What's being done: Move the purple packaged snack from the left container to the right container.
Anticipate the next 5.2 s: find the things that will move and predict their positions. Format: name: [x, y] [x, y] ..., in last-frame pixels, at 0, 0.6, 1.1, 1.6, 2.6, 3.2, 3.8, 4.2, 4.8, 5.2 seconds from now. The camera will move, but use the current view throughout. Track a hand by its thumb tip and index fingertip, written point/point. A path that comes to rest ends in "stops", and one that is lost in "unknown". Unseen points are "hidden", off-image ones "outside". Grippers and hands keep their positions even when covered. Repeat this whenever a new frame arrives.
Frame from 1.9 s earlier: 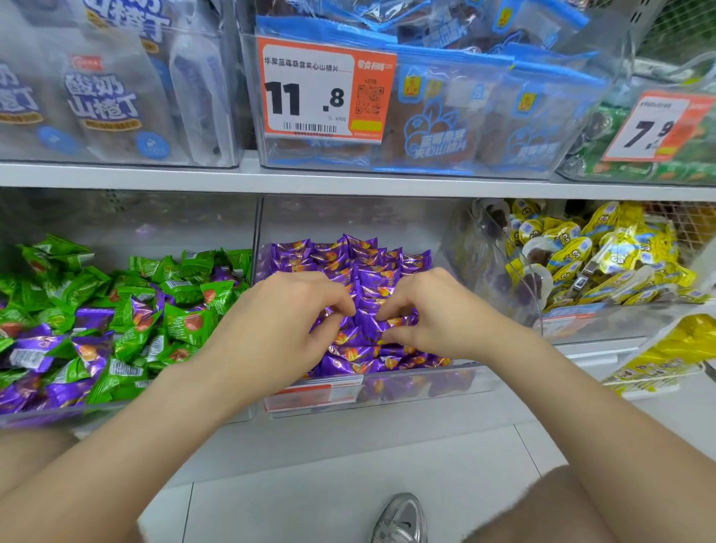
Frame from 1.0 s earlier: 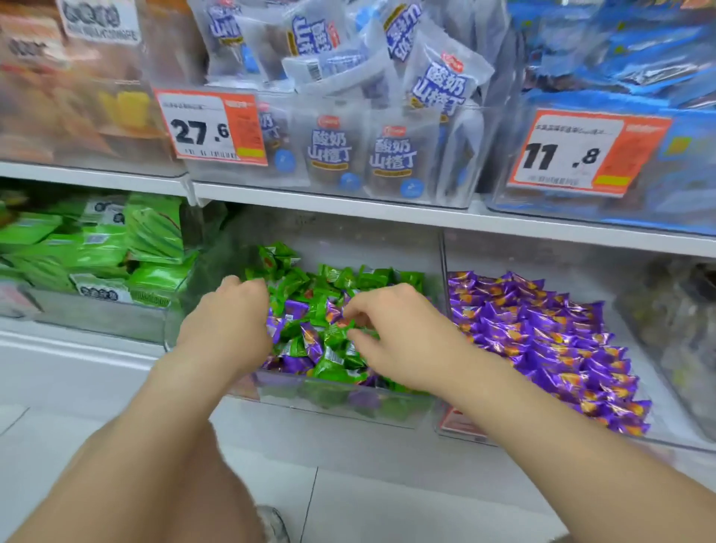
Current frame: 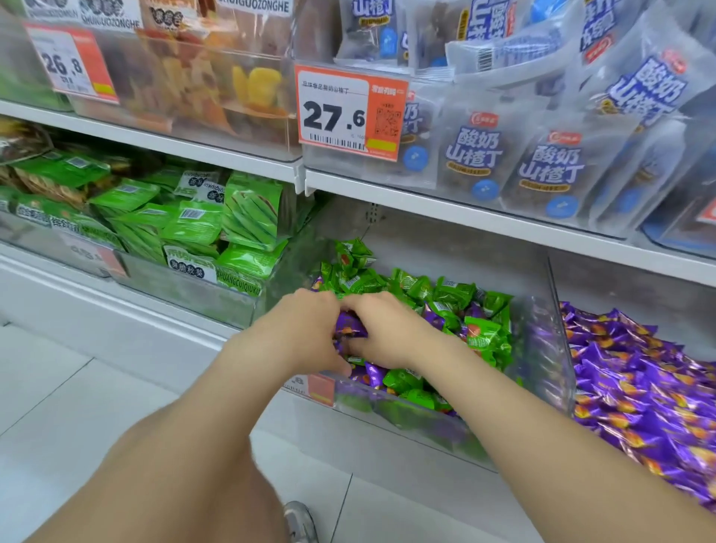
purple snack packet: [350, 326] [418, 293] [489, 312] [639, 335] [712, 412] outside hidden hidden hidden hidden
purple snack packet: hidden hidden [451, 318] [554, 331] [650, 392] [664, 406] [702, 415] outside [677, 338] [675, 341]
purple snack packet: hidden hidden hidden [558, 339] [658, 395] [665, 406] [680, 404] [689, 394] [669, 376] [679, 378]
left hand: [354, 365]/[326, 342] [366, 327]/[358, 330] [480, 314]/[483, 284] [622, 353]/[633, 344] outside outside outside outside [689, 382]/[705, 377] [695, 382]/[713, 367]
right hand: [340, 349]/[337, 320] [420, 277]/[404, 281] [500, 289]/[499, 304] [705, 312]/[643, 303] outside outside outside outside [704, 349]/[685, 329] [704, 355]/[683, 335]

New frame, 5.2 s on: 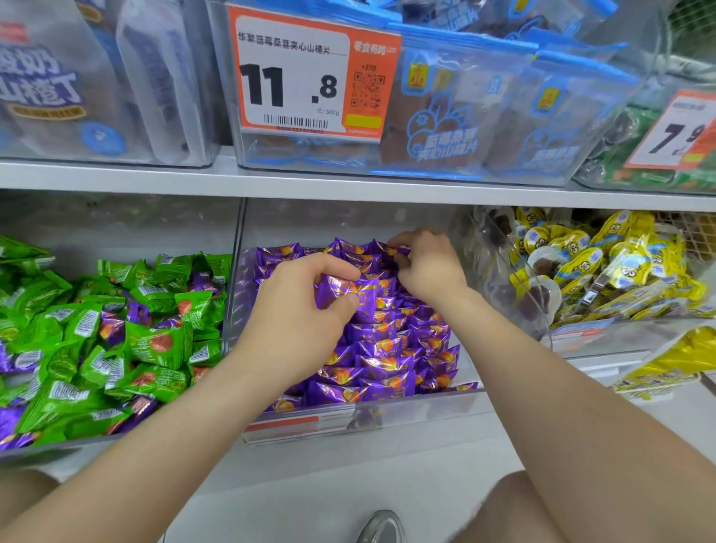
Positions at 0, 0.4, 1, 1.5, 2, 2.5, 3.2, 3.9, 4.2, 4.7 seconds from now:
purple snack packet: [340, 291] [364, 282] [418, 261] [401, 254] [393, 252] [390, 253] hidden hidden hidden hidden
purple snack packet: hidden hidden hidden hidden hidden hidden hidden hidden [163, 296] [148, 310]
left hand: [353, 290]/[360, 272] [374, 302]/[365, 277] [358, 326]/[372, 322] [362, 340]/[371, 334] [361, 341]/[372, 334] [361, 341]/[372, 334] [234, 302]/[248, 300] [138, 324]/[142, 285] [74, 293]/[51, 288] [109, 332]/[102, 306]
right hand: [404, 257]/[391, 244] [367, 287]/[356, 277] [408, 270]/[413, 255] [403, 259]/[397, 243] [400, 257]/[395, 241] [395, 262]/[398, 250] [336, 267]/[308, 275] [183, 293]/[190, 264] [172, 303]/[177, 260] [131, 341]/[157, 307]

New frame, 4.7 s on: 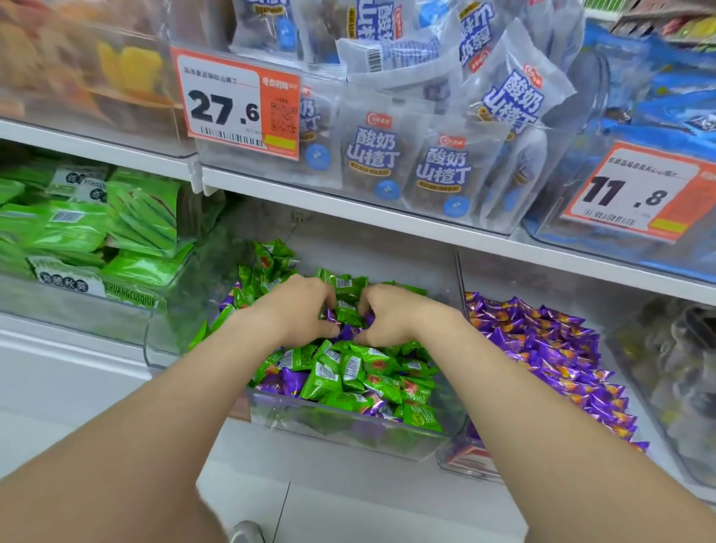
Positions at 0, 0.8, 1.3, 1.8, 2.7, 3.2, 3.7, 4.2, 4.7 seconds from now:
purple snack packet: [365, 320] [386, 304] [494, 312] [550, 311] [573, 332] hidden hidden hidden hidden
purple snack packet: hidden hidden [439, 302] [511, 302] [563, 347] [594, 327] [597, 354] hidden hidden
purple snack packet: hidden hidden [399, 339] [465, 303] [528, 331] [559, 346] [574, 355] [597, 370] [625, 366]
purple snack packet: hidden hidden hidden hidden hidden hidden [540, 352] [556, 351] [564, 365]
left hand: [341, 330]/[332, 307] [306, 314]/[321, 317] [425, 283]/[453, 294] [491, 285]/[502, 296] [574, 329]/[565, 343] [577, 324]/[587, 332] [577, 360]/[578, 344] [606, 358]/[595, 352] [563, 374]/[602, 344]
right hand: [353, 342]/[366, 319] [376, 295]/[383, 305] [449, 292]/[453, 291] [541, 326]/[545, 291] [571, 341]/[566, 332] [605, 346]/[593, 325] [595, 356]/[592, 341] [616, 351]/[597, 342] [617, 371]/[622, 355]

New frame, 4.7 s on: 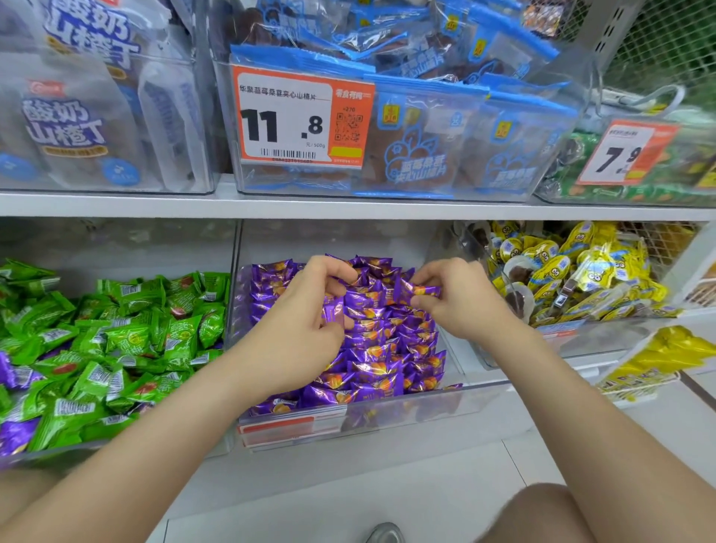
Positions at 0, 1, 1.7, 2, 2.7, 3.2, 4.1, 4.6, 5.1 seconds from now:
purple snack packet: [332, 310] [352, 300] [404, 303] [400, 307] hidden hidden hidden hidden hidden
purple snack packet: hidden hidden hidden hidden hidden [128, 416] [128, 416] [128, 416] [116, 342]
purple snack packet: hidden hidden hidden hidden hidden hidden [113, 354] [104, 355] [91, 366]
left hand: [337, 319]/[357, 280] [364, 302]/[360, 286] [352, 342]/[366, 341] [345, 345]/[360, 344] outside/[29, 357] [45, 448]/[14, 410] [57, 328]/[75, 295] [86, 394]/[126, 331] [83, 367]/[88, 353]
right hand: [410, 297]/[414, 282] [371, 303]/[362, 298] [401, 314]/[406, 301] [391, 320]/[393, 302] [138, 360]/[118, 364] [78, 414]/[52, 382] [143, 294]/[139, 270] [131, 410]/[108, 384] [128, 358]/[104, 345]

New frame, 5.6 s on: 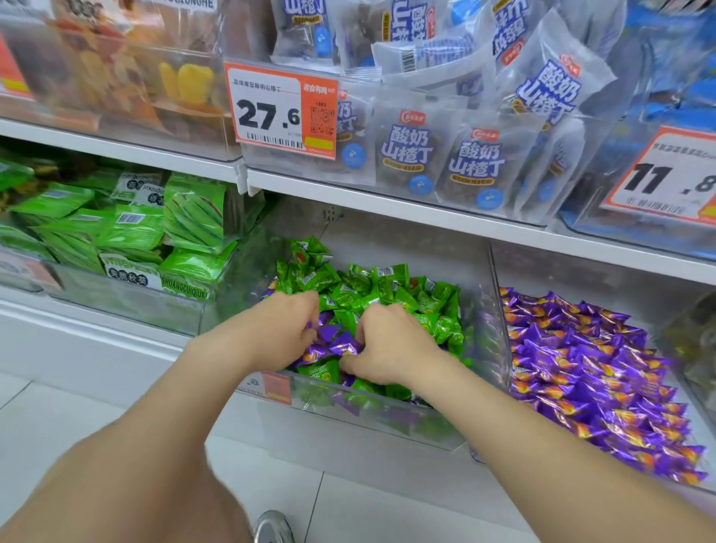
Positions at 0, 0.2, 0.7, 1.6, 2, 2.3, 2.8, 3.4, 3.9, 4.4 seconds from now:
purple snack packet: [378, 321] [369, 320] [419, 285] [683, 354] [688, 379] [661, 390] hidden hidden hidden hidden
purple snack packet: [362, 315] [362, 306] [361, 279] [641, 347] [658, 366] [657, 369] [673, 372] [682, 390] [674, 405] hidden
purple snack packet: hidden hidden hidden [608, 315] [625, 337] [623, 346] [628, 333] [632, 350] [642, 361] [659, 377]
purple snack packet: hidden hidden [363, 319] [600, 332] [624, 347] [622, 356] [623, 356] [623, 366] [632, 376] [645, 368]
purple snack packet: [317, 350] [325, 338] [338, 349] [598, 354] [617, 374] [616, 380] [618, 383] [620, 386] [630, 396] hidden
left hand: [313, 328]/[311, 325] [326, 368]/[320, 325] [378, 296]/[378, 299] [644, 358]/[640, 327] [657, 379]/[649, 336] [653, 385]/[648, 343] [684, 368]/[662, 351] [670, 388]/[634, 352] [679, 401]/[651, 371] [699, 370]/[672, 372]
right hand: [344, 363]/[373, 351] [365, 341]/[389, 325] [397, 294]/[419, 295] [658, 361]/[648, 325] [667, 387]/[670, 369] [649, 396]/[645, 378] [658, 428]/[665, 347] [686, 401]/[675, 368] [653, 415]/[647, 394] [679, 413]/[672, 351]

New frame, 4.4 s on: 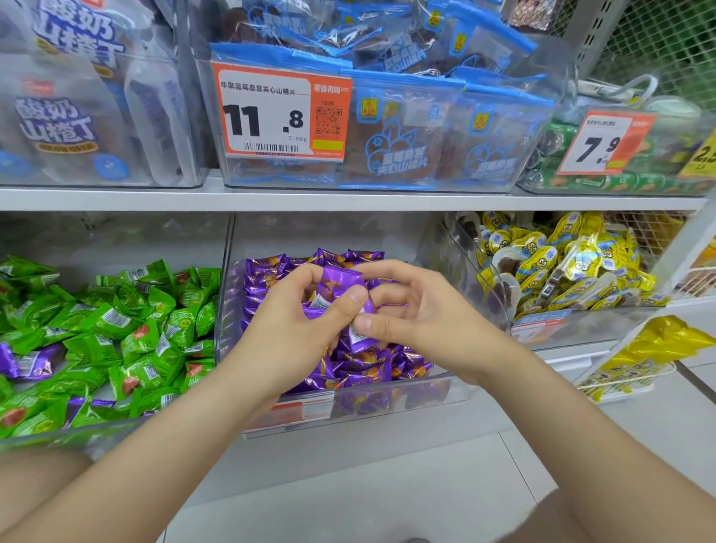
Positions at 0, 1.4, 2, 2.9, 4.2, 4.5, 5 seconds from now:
purple snack packet: [349, 302] [399, 310] hidden hidden hidden hidden hidden
purple snack packet: [319, 300] [356, 320] [388, 311] [417, 344] hidden hidden hidden
purple snack packet: hidden [328, 329] [332, 328] [347, 319] [298, 311] hidden hidden
left hand: [359, 287]/[351, 295] [374, 331]/[366, 312] [377, 325]/[368, 316] [362, 328]/[365, 306] [294, 324]/[289, 329] [94, 350]/[93, 359] [52, 419]/[95, 404]
right hand: [360, 329]/[356, 276] [398, 298]/[391, 299] [393, 330]/[386, 302] [408, 353]/[404, 341] [324, 312]/[309, 315] [200, 340]/[167, 345] [154, 421]/[132, 357]

